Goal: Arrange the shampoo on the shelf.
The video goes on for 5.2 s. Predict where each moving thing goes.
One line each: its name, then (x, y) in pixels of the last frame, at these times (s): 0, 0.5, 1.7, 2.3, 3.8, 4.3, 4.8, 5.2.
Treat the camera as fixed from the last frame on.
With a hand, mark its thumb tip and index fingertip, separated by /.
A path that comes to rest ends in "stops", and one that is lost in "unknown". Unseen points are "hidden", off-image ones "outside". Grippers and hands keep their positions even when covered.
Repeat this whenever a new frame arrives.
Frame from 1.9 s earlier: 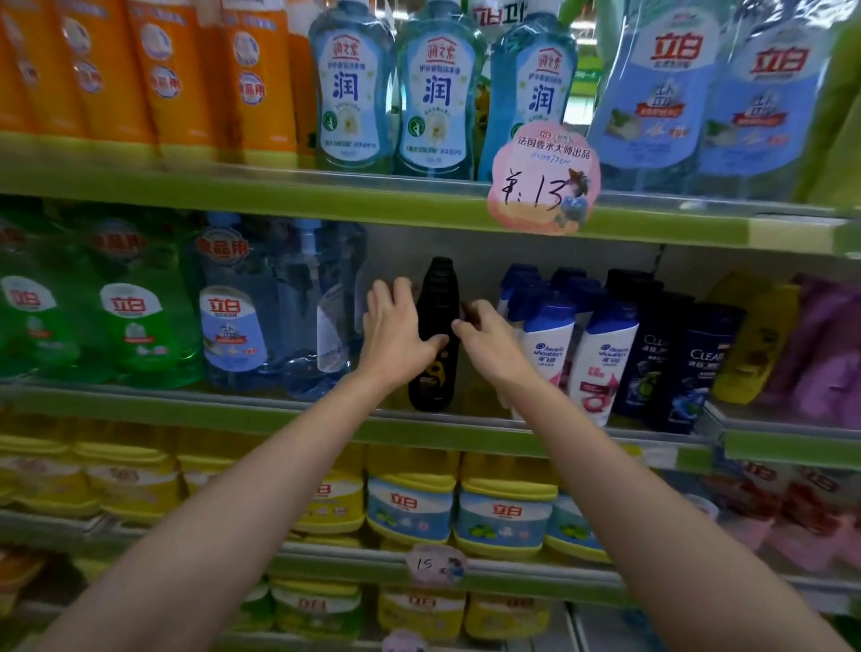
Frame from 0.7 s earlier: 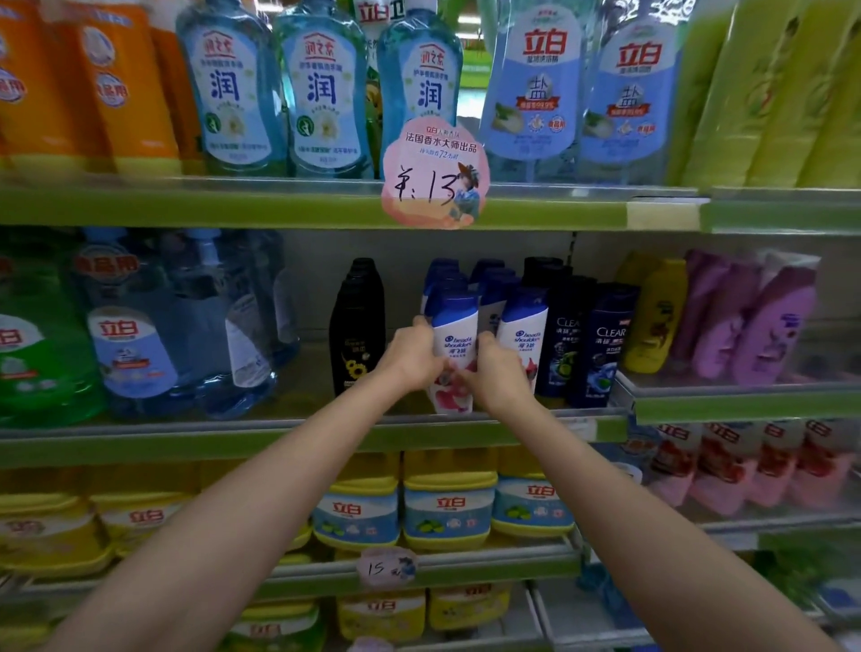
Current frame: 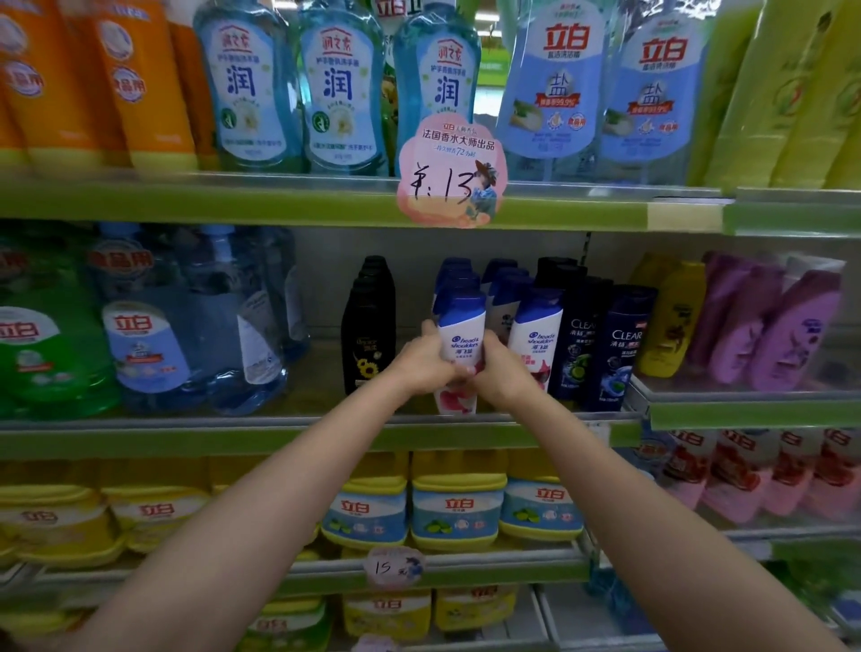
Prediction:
white Head & Shoulders bottle with pink swirl: (459, 352) (452, 354) (447, 354) (441, 353) (429, 353) stops
left hand: (471, 371)/(444, 335) (438, 291)/(456, 318) (427, 304)/(463, 319) (414, 285)/(448, 311) (413, 332)/(404, 291) (420, 328)/(417, 279) (428, 332)/(420, 279) (430, 330)/(423, 279)
right hand: (448, 376)/(465, 339) (460, 350)/(474, 321) (462, 315)/(429, 324) (458, 316)/(426, 320) (461, 324)/(437, 336) (470, 293)/(444, 315) (461, 306)/(453, 330) (457, 321)/(444, 338)

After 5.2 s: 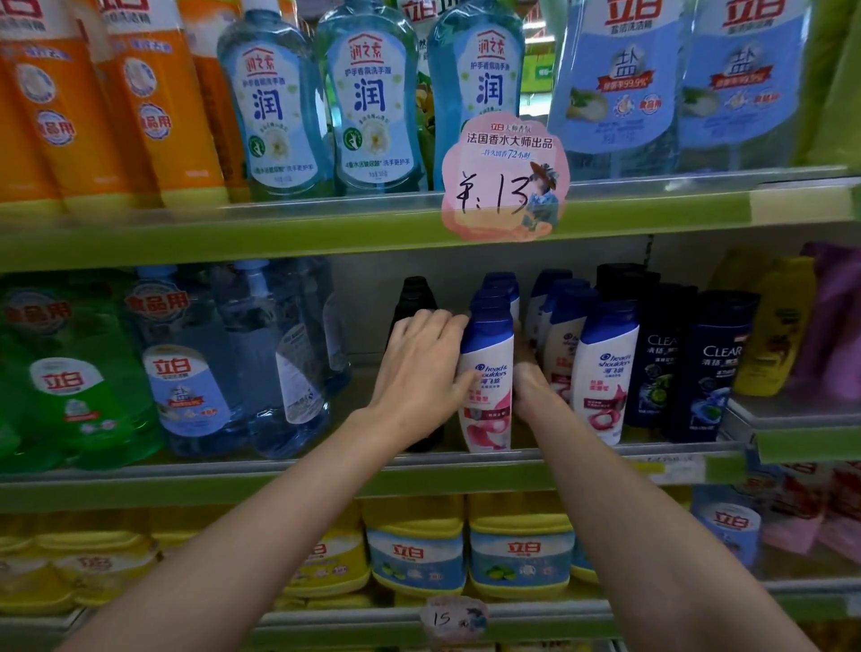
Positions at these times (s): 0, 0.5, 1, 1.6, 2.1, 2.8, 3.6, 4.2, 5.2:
white Head & Shoulders bottle with pink swirl: (486, 384) (487, 384) (488, 384) (488, 383) (489, 385) (501, 391) (516, 396) stops
white Head & Shoulders bottle with blue cap: (502, 300) (497, 301) (478, 299) (477, 299) (479, 296) (479, 296) (479, 296) (479, 296) hidden
white Head & Shoulders bottle with red fruit: (603, 375) (603, 375) (603, 375) (603, 375) (603, 375) (603, 375) (604, 377) (551, 382) (555, 383)
left hand: (485, 359)/(472, 301) (478, 355)/(470, 303) (477, 354)/(470, 302) (480, 352)/(470, 300) (479, 354)/(470, 301) (500, 369)/(493, 302) (576, 381)/(566, 332) (540, 366)/(537, 344) (555, 362)/(537, 297)
right hand: (508, 342)/(496, 361) (507, 331)/(484, 352) (509, 339)/(487, 360) (491, 352)/(486, 370) (497, 351)/(485, 374) (531, 305)/(497, 319) (600, 401)/(616, 373) (534, 406)/(557, 376) (558, 365)/(563, 358)

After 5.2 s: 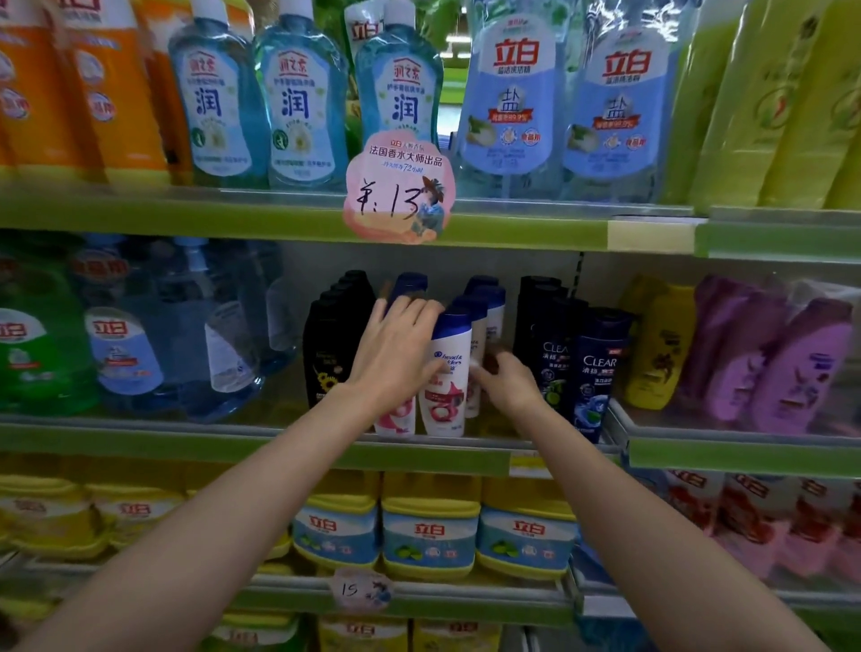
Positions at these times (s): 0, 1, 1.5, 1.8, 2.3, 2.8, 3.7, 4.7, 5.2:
white Head & Shoulders bottle with blue cap: (487, 323) (484, 332) (454, 324) (454, 324) (454, 324) (454, 324) hidden hidden hidden
white Head & Shoulders bottle with blue cap: (480, 302) (480, 302) (481, 317) (481, 318) (480, 319) (461, 316) stops
navy Clear shampoo bottle: (596, 375) (596, 375) (596, 375) (596, 375) (596, 375) (596, 375) (596, 375) (589, 376) (561, 374)
left hand: (451, 356)/(442, 298) (456, 357)/(453, 296) (455, 358)/(453, 298) (455, 355)/(455, 291) (456, 355)/(456, 292) (458, 356)/(455, 294) (458, 359)/(457, 293) (599, 368)/(604, 304) (599, 360)/(600, 292)
right hand: (467, 362)/(477, 358) (491, 354)/(499, 330) (466, 345)/(459, 337) (476, 357)/(463, 330) (472, 346)/(484, 330) (467, 331)/(468, 325) (472, 338)/(471, 330) (611, 379)/(630, 357) (573, 385)/(579, 360)

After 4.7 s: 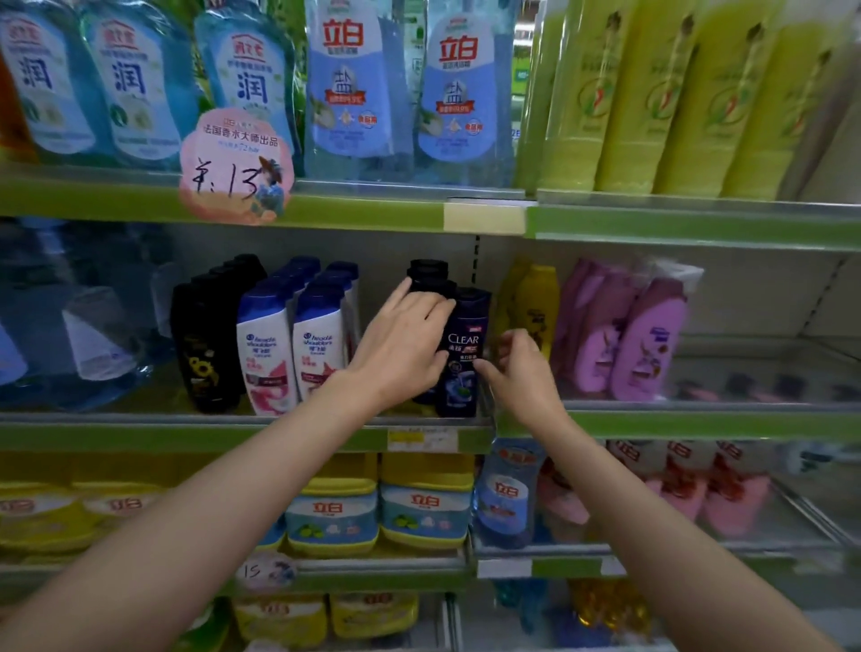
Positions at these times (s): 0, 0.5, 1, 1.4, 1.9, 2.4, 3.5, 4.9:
navy Clear shampoo bottle: (461, 354) (437, 352) (375, 353) stops
black Clear shampoo bottle: (430, 336) (430, 336) (430, 336) (430, 340) (390, 338) (383, 333) hidden hidden
black Clear shampoo bottle: (423, 316) (423, 316) (423, 316) (423, 316) (423, 316) (423, 316) (388, 323) (384, 321)
left hand: (450, 344)/(455, 284) (452, 337)/(454, 272) (378, 318)/(383, 275) (377, 319)/(382, 282) (378, 318)/(384, 274) stops
right hand: (473, 355)/(496, 334) (438, 362)/(450, 338) (381, 358)/(394, 336) (434, 352)/(455, 347) (396, 348)/(402, 338) (443, 341)/(449, 345) (405, 348)/(398, 322) (390, 371)/(389, 357)

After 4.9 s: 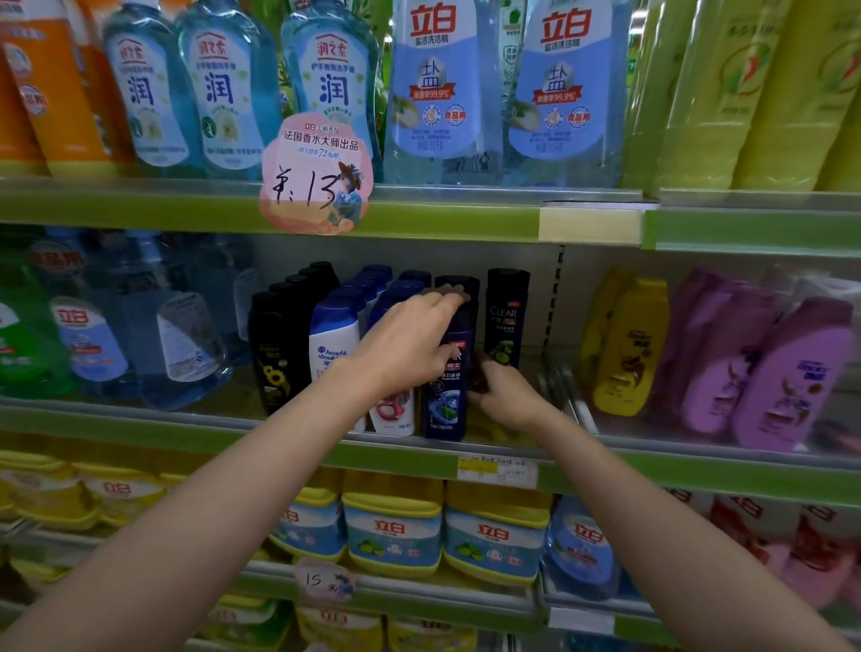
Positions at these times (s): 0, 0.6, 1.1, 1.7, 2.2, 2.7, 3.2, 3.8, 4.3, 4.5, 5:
black Clear shampoo bottle: (504, 324) (504, 324) (472, 323) (459, 324) stops
yellow shampoo bottle: (631, 348) (631, 348) (631, 348) (631, 348) (631, 348) (630, 347) (592, 349) (521, 374) stops
yellow shampoo bottle: (603, 329) (603, 329) (603, 329) (603, 329) (603, 329) (603, 329) (603, 329) (603, 329) (610, 332) (592, 329) (536, 351)
left hand: (459, 340)/(467, 281) (491, 330)/(455, 289) (483, 336)/(452, 306) (486, 339)/(459, 298) (547, 344)/(519, 303) (621, 379)/(608, 322) (572, 356)/(555, 300) (515, 340)/(538, 299) (516, 321)/(537, 289) (517, 320)/(538, 290) (524, 336)/(540, 290)
right hand: (462, 391)/(461, 374) (512, 353)/(526, 334) (476, 351)/(482, 339) (469, 352)/(473, 333) (534, 352)/(532, 344) (647, 385)/(666, 375) (590, 373)/(603, 358) (524, 396)/(534, 375) (630, 370)/(629, 352) (595, 373)/(587, 358) (532, 388)/(531, 390)

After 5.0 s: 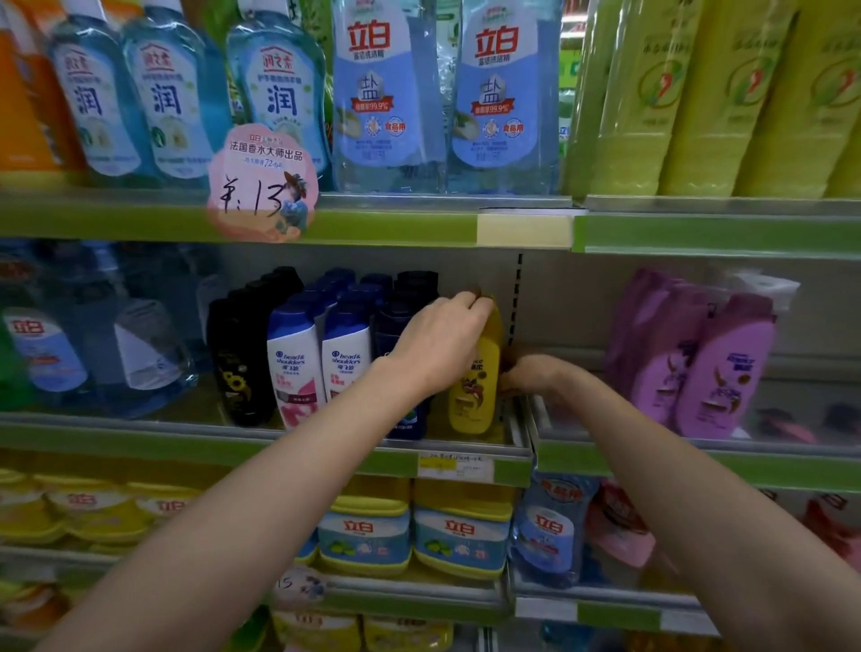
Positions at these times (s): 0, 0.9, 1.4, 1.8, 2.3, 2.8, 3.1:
pink shampoo bottle: (725, 367) (725, 367) (725, 367) (725, 369) (691, 358) (569, 360) (577, 360)
left hand: (475, 336)/(489, 291) (468, 339)/(488, 290) (614, 347)/(616, 312) (675, 358)/(677, 331) (651, 358)/(653, 326) (558, 349)/(551, 310) (579, 348)/(564, 308)
right hand: (490, 386)/(489, 388) (508, 377)/(503, 374) (631, 363)/(633, 373) (711, 381)/(753, 375) (677, 378)/(693, 361) (561, 372)/(576, 364) (572, 371)/(589, 367)

